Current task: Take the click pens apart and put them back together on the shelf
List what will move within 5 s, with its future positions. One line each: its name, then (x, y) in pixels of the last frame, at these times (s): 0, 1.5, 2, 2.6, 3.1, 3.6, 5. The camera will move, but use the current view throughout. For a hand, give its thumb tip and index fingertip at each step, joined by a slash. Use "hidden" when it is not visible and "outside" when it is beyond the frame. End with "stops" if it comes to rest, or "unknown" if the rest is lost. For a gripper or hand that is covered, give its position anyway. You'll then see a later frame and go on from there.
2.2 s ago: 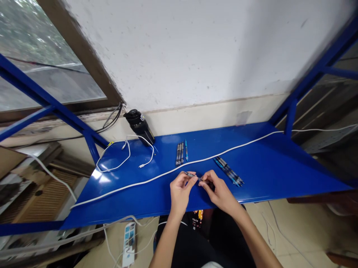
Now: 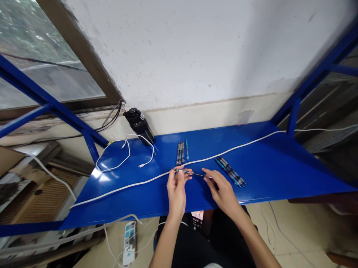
grey click pen: (190, 173) (198, 178) (198, 178) (198, 178) (197, 179) (197, 183) (244, 160)
left hand: (182, 170)/(184, 168) (200, 178)/(200, 177) (200, 178)/(200, 177) (199, 177)/(199, 177) (198, 177)/(200, 178) (194, 177)/(200, 181) (180, 152)/(179, 149)
right hand: (208, 179)/(201, 170) (206, 182)/(202, 186) (204, 182)/(203, 184) (203, 183)/(202, 185) (203, 185)/(202, 190) (200, 193)/(196, 191) (243, 179)/(237, 173)

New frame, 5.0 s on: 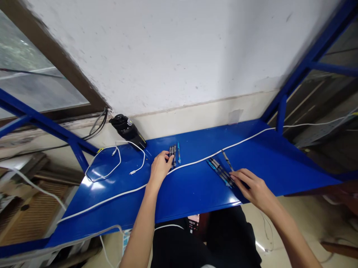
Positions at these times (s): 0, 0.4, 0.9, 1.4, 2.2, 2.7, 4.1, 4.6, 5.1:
grey click pen: (229, 164) (227, 169) (221, 173) stops
grey click pen: (170, 153) (165, 151) (173, 159) (185, 180) (183, 181) (184, 182) (184, 180) (180, 179) (174, 177)
left hand: (172, 156)/(170, 153) (166, 152)/(166, 149) (178, 160)/(179, 161) (186, 180)/(186, 178) (179, 179)/(181, 179) (178, 179)/(179, 176) (184, 180)/(182, 179) (179, 178)/(178, 178) (169, 176)/(170, 174)
right hand: (234, 180)/(227, 174) (222, 180)/(225, 164) (219, 181)/(219, 170) (208, 187)/(206, 172) (189, 186)/(183, 188) (188, 186)/(185, 191) (190, 186)/(188, 185) (191, 185)/(185, 180) (199, 181)/(186, 174)

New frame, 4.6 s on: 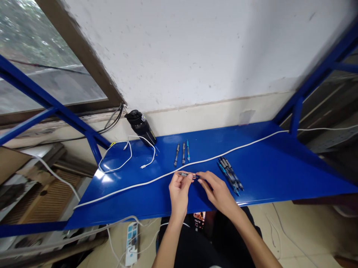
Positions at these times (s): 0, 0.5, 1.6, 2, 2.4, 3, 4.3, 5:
left hand: (190, 174)/(189, 174) (181, 171)/(181, 170) (183, 171)/(183, 169) (199, 177)/(198, 174) (195, 175)/(196, 177) (194, 177)/(201, 177) (194, 178)/(203, 181) (196, 179)/(197, 181)
right hand: (202, 181)/(196, 176) (209, 178)/(197, 171) (207, 179)/(197, 169) (202, 182)/(199, 170) (205, 207)/(203, 194) (209, 224)/(204, 227) (211, 225)/(207, 225) (207, 221)/(209, 233)

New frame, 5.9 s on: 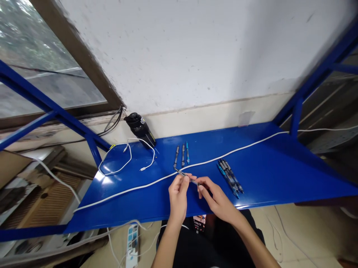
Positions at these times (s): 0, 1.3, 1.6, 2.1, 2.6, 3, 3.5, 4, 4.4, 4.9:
grey click pen: (187, 176) (196, 181) (197, 181) (197, 181) (197, 182) (197, 181) (196, 182) (194, 182) (194, 183) (191, 188)
left hand: (187, 176)/(191, 177) (199, 183)/(203, 180) (199, 183)/(203, 180) (199, 182)/(203, 179) (199, 182)/(203, 179) (198, 182)/(203, 182) (198, 181)/(201, 179) (194, 180)/(195, 176) (190, 178)/(192, 172) (189, 178)/(196, 177)
right hand: (199, 188)/(195, 185) (201, 185)/(201, 193) (202, 184)/(205, 195) (201, 186)/(203, 191) (200, 187)/(201, 191) (201, 185)/(201, 192) (200, 185)/(201, 194) (201, 184)/(204, 198) (197, 192)/(194, 188) (192, 211)/(182, 200)

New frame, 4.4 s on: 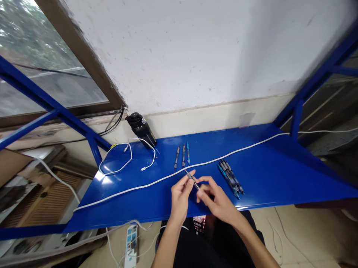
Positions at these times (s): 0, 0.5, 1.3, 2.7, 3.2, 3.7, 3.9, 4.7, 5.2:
grey click pen: (195, 183) (192, 188) (241, 174) (239, 175) stops
grey click pen: (177, 157) (177, 157) (177, 157) (194, 178) (188, 180) (190, 181) stops
left hand: (191, 178)/(193, 172) (190, 178)/(197, 178) (179, 161)/(175, 153) (195, 179)/(199, 178) (182, 176)/(184, 168) (186, 179)/(183, 171) (186, 178)/(186, 176) (189, 178)/(189, 180) (191, 177)/(190, 181)
right hand: (198, 193)/(195, 188) (193, 211)/(183, 200) (241, 182)/(237, 171) (212, 183)/(210, 173) (197, 184)/(194, 189) (197, 186)/(195, 189) (197, 186)/(195, 188) (197, 186)/(193, 182) (200, 184)/(196, 186)

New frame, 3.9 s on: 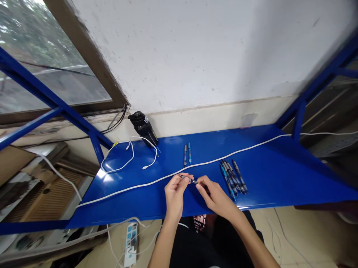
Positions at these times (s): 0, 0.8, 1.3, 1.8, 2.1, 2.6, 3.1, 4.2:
grey click pen: (191, 180) (193, 181) (194, 180) (194, 180) (193, 180) (187, 178) (183, 176) (193, 181)
left hand: (187, 177)/(188, 175) (190, 177)/(190, 179) (192, 177)/(191, 180) (191, 177)/(193, 177) (188, 176)/(189, 178) (181, 173)/(183, 174) (173, 173)/(177, 173) (198, 182)/(195, 177)
right hand: (199, 185)/(196, 188) (199, 185)/(194, 181) (201, 183)/(198, 186) (201, 185)/(197, 185) (201, 184)/(198, 186) (204, 183)/(194, 178) (204, 182)/(196, 178) (201, 184)/(201, 184)

